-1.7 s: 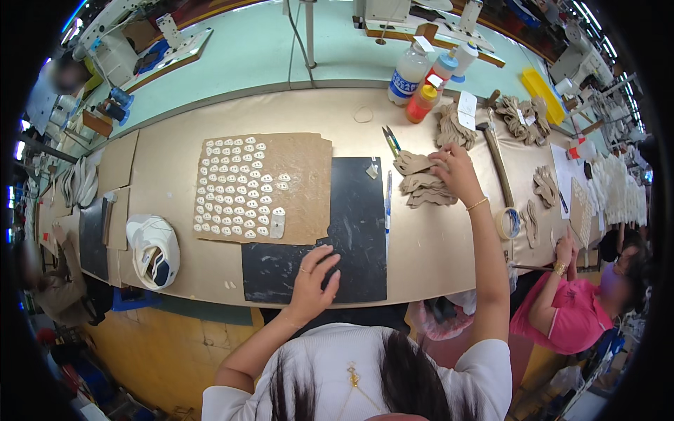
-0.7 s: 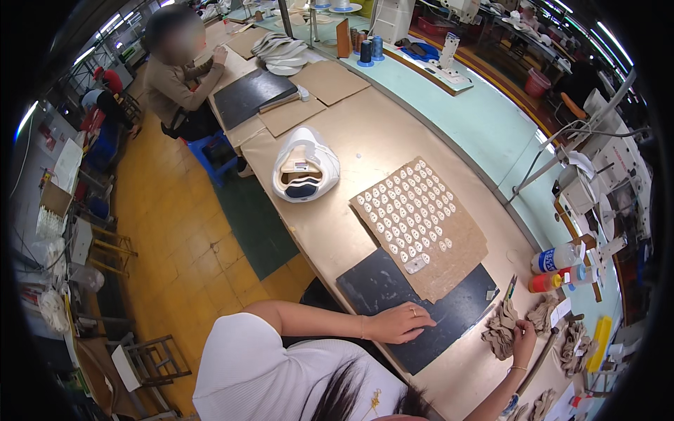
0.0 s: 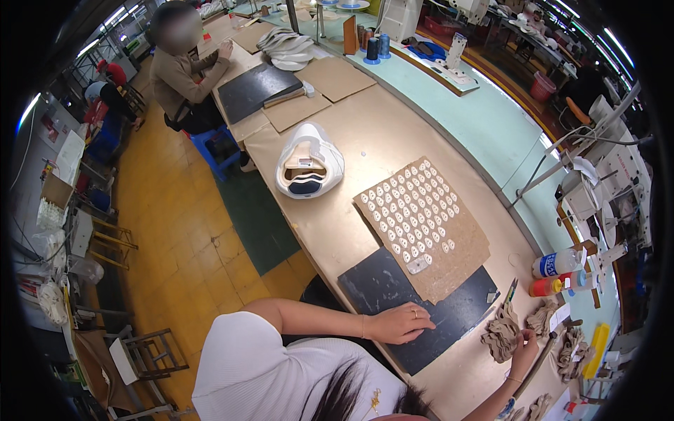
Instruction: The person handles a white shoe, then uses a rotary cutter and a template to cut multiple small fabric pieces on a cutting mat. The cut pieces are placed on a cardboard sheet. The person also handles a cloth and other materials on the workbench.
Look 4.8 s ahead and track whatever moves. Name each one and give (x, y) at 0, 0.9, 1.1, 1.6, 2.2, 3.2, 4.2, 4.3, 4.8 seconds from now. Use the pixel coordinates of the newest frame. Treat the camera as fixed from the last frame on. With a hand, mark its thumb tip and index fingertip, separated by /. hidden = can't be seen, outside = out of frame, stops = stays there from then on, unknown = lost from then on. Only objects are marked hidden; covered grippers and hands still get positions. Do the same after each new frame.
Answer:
thread snips: (512, 292) (512, 292) (512, 292) (512, 292) (512, 292) (512, 292) (513, 291) (515, 280) (460, 270)
left hand: (419, 332)/(431, 327) (419, 335)/(431, 330) (418, 334)/(430, 329) (419, 335)/(426, 331) (418, 334)/(425, 331) (413, 331)/(420, 331) (403, 332)/(423, 323) (402, 328)/(423, 310) (408, 332)/(429, 309)
right hand: (520, 335)/(521, 336) (529, 328)/(534, 325) (540, 333)/(542, 331) (543, 341)/(552, 328) (528, 353)/(536, 335) (529, 322)/(536, 309) (505, 294)/(513, 296) (509, 286)/(513, 288) (455, 274)/(461, 266)

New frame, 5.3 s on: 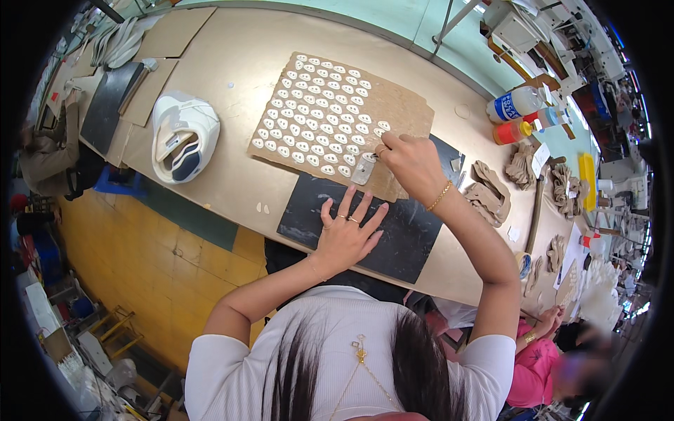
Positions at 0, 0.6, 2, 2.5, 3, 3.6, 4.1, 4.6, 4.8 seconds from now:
thread snips: (380, 155) (391, 150) (426, 204) (489, 206) (481, 225) (442, 232) (423, 232) stops
small white two-hole piece: (369, 157) (373, 154) (399, 223) stops
tan U-shaped fabric piece: hidden hidden hidden (487, 192) (472, 208) (437, 226) (424, 233) stops
left hand: (378, 234)/(385, 207) (379, 233)/(388, 207) (389, 240)/(398, 226) (378, 242)/(390, 224) (369, 239)/(382, 228) (372, 241)/(383, 232) (372, 242)/(384, 230) stops
right hand: (390, 160)/(387, 155) (383, 162)/(384, 150) (430, 208)/(436, 198) (479, 198)/(484, 192) (465, 212)/(466, 204) (424, 225)/(425, 224) (404, 227)/(406, 227) stops

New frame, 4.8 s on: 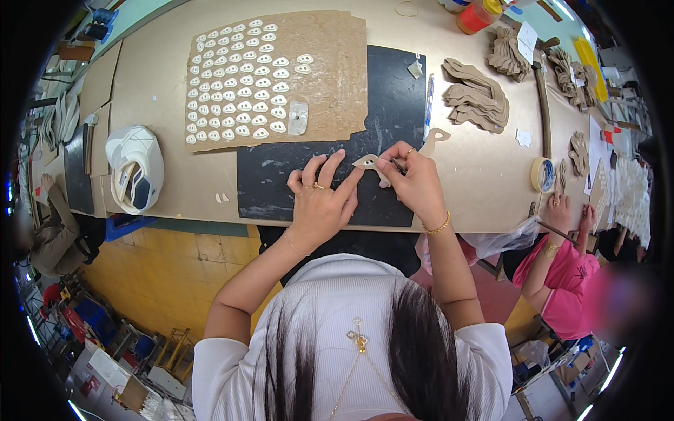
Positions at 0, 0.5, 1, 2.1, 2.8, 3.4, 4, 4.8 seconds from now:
thread snips: (398, 166) (397, 169) (397, 165) (392, 191) (386, 192) (457, 179) (457, 173) (443, 167)
tan U-shaped fabric piece: (405, 164) (404, 164) (406, 164) (406, 164) (404, 165) (421, 170) stops
left hand: (349, 192)/(359, 170) (350, 192)/(361, 170) (351, 191)/(363, 171) (355, 196)/(365, 169) (355, 194)/(364, 179) (362, 187)/(368, 176) (347, 177)/(365, 157) (357, 186)/(377, 172)
right hand: (379, 159)/(385, 161) (378, 165)/(386, 165) (380, 162)/(388, 164) (393, 188)/(381, 165) (393, 182)/(379, 161) (440, 172)/(444, 164) (435, 165)/(439, 164) (423, 153)/(429, 164)

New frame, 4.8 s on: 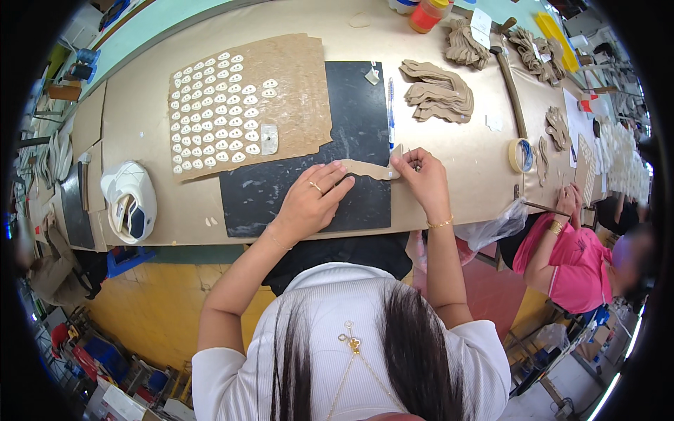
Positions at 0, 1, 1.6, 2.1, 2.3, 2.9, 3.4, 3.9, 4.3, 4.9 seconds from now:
thread snips: (416, 166) (472, 177) (398, 106) (355, 96) (337, 93) (286, 87) (354, 83) (413, 86) (447, 91) (455, 102)
small white two-hole piece: (269, 93) (269, 93) (269, 93) (269, 93) (266, 93) (267, 106) (304, 138) (340, 171) stops
tan U-shaped fabric piece: (390, 172) (442, 171) (457, 167) stops
left hand: (334, 196)/(350, 180) (346, 212)/(370, 192) (326, 192)/(323, 162) (330, 188)/(320, 159) (330, 188)/(323, 159) (331, 186)/(324, 154) (329, 201)/(336, 182) (338, 195)/(342, 177) (340, 199)/(344, 180) (327, 205)/(330, 184)
right hand: (394, 156)/(403, 165) (457, 172)/(456, 172) (389, 111)/(393, 93) (288, 82)/(292, 84) (284, 85)/(291, 86) (289, 97)/(279, 91) (354, 171)/(360, 171) (355, 150)/(353, 150) (434, 91)/(437, 83) (431, 104)/(436, 99)

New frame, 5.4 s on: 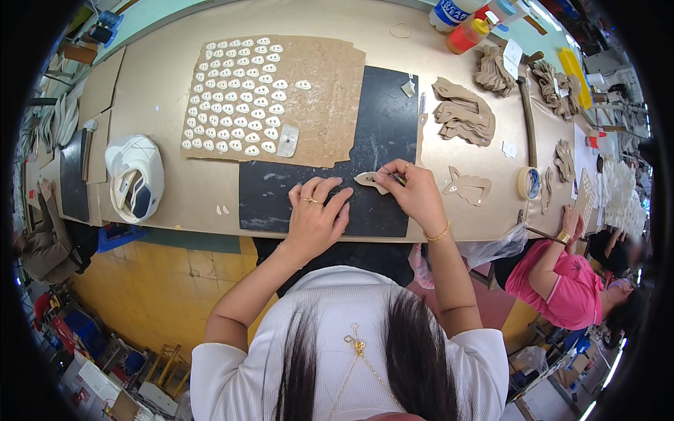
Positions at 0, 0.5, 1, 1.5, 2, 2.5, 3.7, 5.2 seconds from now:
thread snips: (398, 178) (385, 179) (384, 179) (388, 181) (389, 179) (385, 168) (385, 202) (472, 187)
small white two-hole piece: (369, 179) (369, 179) (369, 179) (369, 179) (369, 179) (369, 179) (365, 177) (409, 182)
tan U-shaped fabric piece: (405, 175) (400, 178) (399, 178) (399, 177) (401, 177) (402, 177) (400, 175) (449, 177)
left hand: (343, 209)/(349, 191) (345, 210)/(354, 185) (347, 207)/(356, 183) (348, 207)/(358, 182) (349, 203)/(358, 182) (352, 206)/(359, 182) (355, 211)/(358, 199) (326, 197)/(332, 170)
right hand: (376, 176)/(382, 174) (369, 175)/(378, 174) (369, 176)/(378, 176) (374, 180)/(383, 179) (376, 179)/(385, 178) (378, 174)/(391, 175) (385, 197)/(372, 179) (454, 178)/(457, 174)

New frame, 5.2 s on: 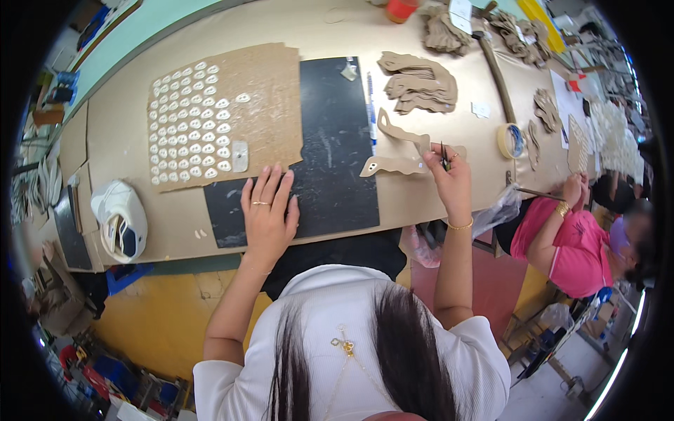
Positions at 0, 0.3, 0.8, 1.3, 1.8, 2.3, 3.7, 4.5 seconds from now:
thread snips: (444, 158) (483, 163) (459, 126) (294, 94) (296, 89) (338, 168) (428, 97) (383, 161)
small white two-hole piece: (373, 166) (419, 167) hidden hidden hidden hidden hidden hidden
small white two-hole piece: (243, 98) (272, 102) (282, 102) (286, 102) (289, 99) (335, 177) (329, 175) (327, 175)
tan U-shaped fabric piece: (413, 154) (452, 156) (431, 159) stops
tan U-shaped fabric piece: hidden hidden hidden hidden hidden hidden (417, 87) (374, 149)
cardboard sheet with white pieces: (224, 116) (251, 122) (256, 124) (234, 126) stops
left hand: (292, 197)/(290, 171) (317, 205)/(325, 180) (330, 212)/(338, 187) (328, 218)/(327, 192) (332, 218)/(328, 190) (314, 195)/(313, 170) (326, 199)/(325, 182) (326, 189)/(325, 179)
right hand: (423, 152)/(427, 147) (465, 155)/(463, 155) (439, 123)/(454, 115) (307, 87)/(300, 89) (303, 88)/(301, 86) (349, 169)/(350, 168) (420, 97)/(416, 84) (357, 160)/(359, 159)

